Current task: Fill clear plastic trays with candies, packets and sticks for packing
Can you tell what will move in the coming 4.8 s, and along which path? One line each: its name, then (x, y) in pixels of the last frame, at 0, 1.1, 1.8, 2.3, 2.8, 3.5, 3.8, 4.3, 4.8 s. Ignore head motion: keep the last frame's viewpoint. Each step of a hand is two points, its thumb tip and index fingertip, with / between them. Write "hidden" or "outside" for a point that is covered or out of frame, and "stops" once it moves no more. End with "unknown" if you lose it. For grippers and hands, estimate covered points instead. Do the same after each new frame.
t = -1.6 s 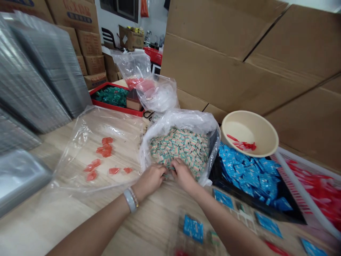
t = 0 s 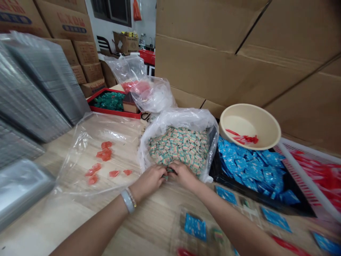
left hand: (165, 179)/(168, 179) (162, 171)/(166, 171) (164, 179)/(167, 179) (168, 182)/(172, 181) unknown

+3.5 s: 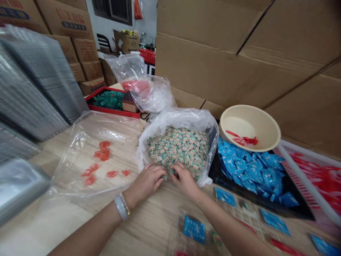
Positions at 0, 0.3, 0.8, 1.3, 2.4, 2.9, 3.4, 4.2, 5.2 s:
small green and beige wrapped candy: hidden hidden hidden hidden (168, 169) (171, 166) outside outside outside
small green and beige wrapped candy: hidden hidden hidden hidden (163, 169) (164, 164) outside outside outside
left hand: (164, 180)/(168, 178) (165, 182)/(168, 181) (166, 183)/(168, 180) (166, 182)/(168, 179) (164, 173)/(168, 173) (167, 168)/(169, 166) outside outside outside
right hand: (173, 174)/(168, 171) (172, 174)/(168, 170) (171, 174)/(166, 168) (172, 174)/(168, 171) (167, 174)/(167, 173) (173, 170)/(174, 169) outside outside outside

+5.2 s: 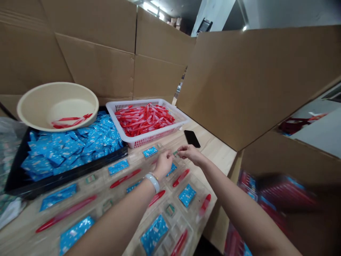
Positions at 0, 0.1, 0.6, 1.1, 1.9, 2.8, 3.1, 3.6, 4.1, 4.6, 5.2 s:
left hand: (175, 159)/(176, 155) (177, 163)/(178, 158) (176, 170)/(176, 166) (175, 170)/(177, 167) outside outside outside outside outside outside outside
right hand: (178, 154)/(177, 154) (180, 155)/(180, 155) (180, 159)/(179, 158) (179, 160)/(179, 161) outside outside outside outside outside outside outside

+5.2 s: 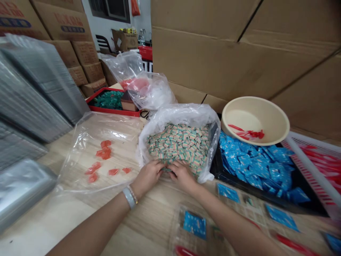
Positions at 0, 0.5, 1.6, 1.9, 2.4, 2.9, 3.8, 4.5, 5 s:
left hand: (162, 171)/(168, 167) (164, 173)/(169, 170) (165, 177)/(171, 175) (164, 176)/(168, 176) (157, 165)/(160, 163) (159, 171)/(164, 171) (159, 170)/(164, 169) (159, 168)/(163, 164) (157, 155)/(160, 153)
right hand: (170, 173)/(166, 170) (171, 174)/(168, 173) (171, 179)/(168, 175) (172, 177)/(170, 178) (166, 168)/(164, 166) (166, 169)/(163, 165) (166, 172)/(163, 166) (170, 173)/(167, 169) (170, 173)/(168, 169)

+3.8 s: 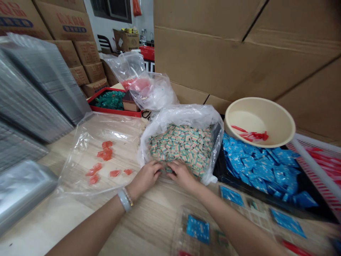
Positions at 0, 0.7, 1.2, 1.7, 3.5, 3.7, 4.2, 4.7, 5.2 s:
small green and beige wrapped candy: hidden hidden hidden (179, 168) (265, 217) outside hidden hidden hidden
small green and beige wrapped candy: hidden hidden hidden (168, 161) hidden hidden outside hidden hidden
left hand: (161, 172)/(166, 171) (162, 170)/(166, 167) (160, 157)/(162, 155) (166, 164)/(172, 160) unknown
right hand: (168, 174)/(165, 168) (173, 176)/(170, 171) (173, 175)/(171, 171) (177, 176)/(172, 171) (251, 212)/(246, 205) outside unknown

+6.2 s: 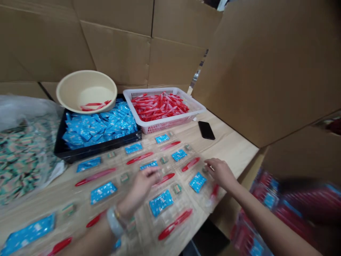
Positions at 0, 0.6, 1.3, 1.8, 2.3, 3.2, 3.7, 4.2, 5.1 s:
small green and beige wrapped candy: (159, 171) (146, 141) (146, 141) (145, 145) (145, 147) (145, 145) stops
left hand: (163, 172)/(162, 167) (146, 141)/(148, 140) (145, 139)/(144, 136) (141, 152)/(144, 149) (141, 152)/(145, 146) (143, 150)/(145, 149) unknown
right hand: (205, 165)/(202, 164) (153, 143)/(149, 141) (147, 143)/(147, 140) (147, 145)/(144, 145) (147, 143)/(144, 145) (148, 145)/(148, 148) unknown

